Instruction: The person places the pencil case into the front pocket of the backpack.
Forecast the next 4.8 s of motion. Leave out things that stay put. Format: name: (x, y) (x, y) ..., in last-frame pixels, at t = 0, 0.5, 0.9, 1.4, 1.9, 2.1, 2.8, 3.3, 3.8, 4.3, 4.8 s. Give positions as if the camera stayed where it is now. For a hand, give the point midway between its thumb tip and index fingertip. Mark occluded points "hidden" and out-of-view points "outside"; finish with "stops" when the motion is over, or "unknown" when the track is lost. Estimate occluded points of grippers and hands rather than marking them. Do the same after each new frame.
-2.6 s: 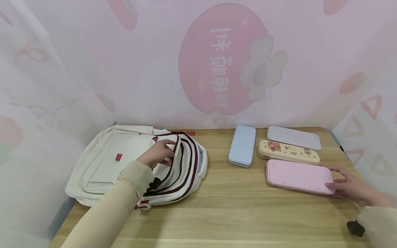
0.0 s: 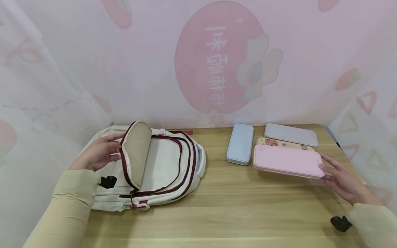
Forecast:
pink pencil case: (288, 161) (279, 160) (271, 159) (263, 157) (256, 154) (253, 155) (237, 156) (226, 157) (219, 159) (210, 159) (201, 162)
right hand: (310, 160) (300, 157) (292, 155) (284, 153) (277, 151) (273, 151) (258, 149) (247, 150) (239, 152) (230, 152) (221, 154)

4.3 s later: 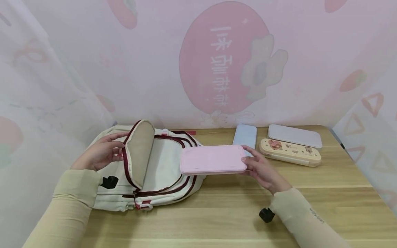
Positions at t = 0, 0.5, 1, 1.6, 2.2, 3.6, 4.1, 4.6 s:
pink pencil case: (213, 160) (205, 162) (196, 164) (184, 164) (180, 166) (168, 169) (163, 170) (156, 170)
left hand: (123, 139) (123, 139) (123, 139) (124, 138) (124, 138) (128, 136) (134, 135) (136, 134)
right hand: (234, 153) (224, 154) (215, 155) (205, 155) (199, 157) (185, 159) (182, 161) (174, 162)

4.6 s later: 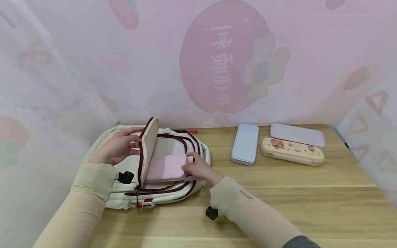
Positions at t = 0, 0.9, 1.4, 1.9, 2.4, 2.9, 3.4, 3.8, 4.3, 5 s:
left hand: (139, 133) (139, 133) (138, 134) (135, 135) (130, 136) stops
right hand: (176, 161) (169, 162) (166, 164) (165, 164) (169, 162) (184, 156) (195, 153) (209, 150) (221, 149) (236, 147)

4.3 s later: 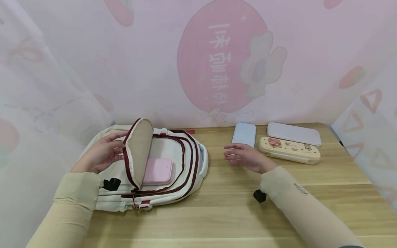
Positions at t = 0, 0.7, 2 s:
right hand: (219, 149) (234, 146) (262, 144)

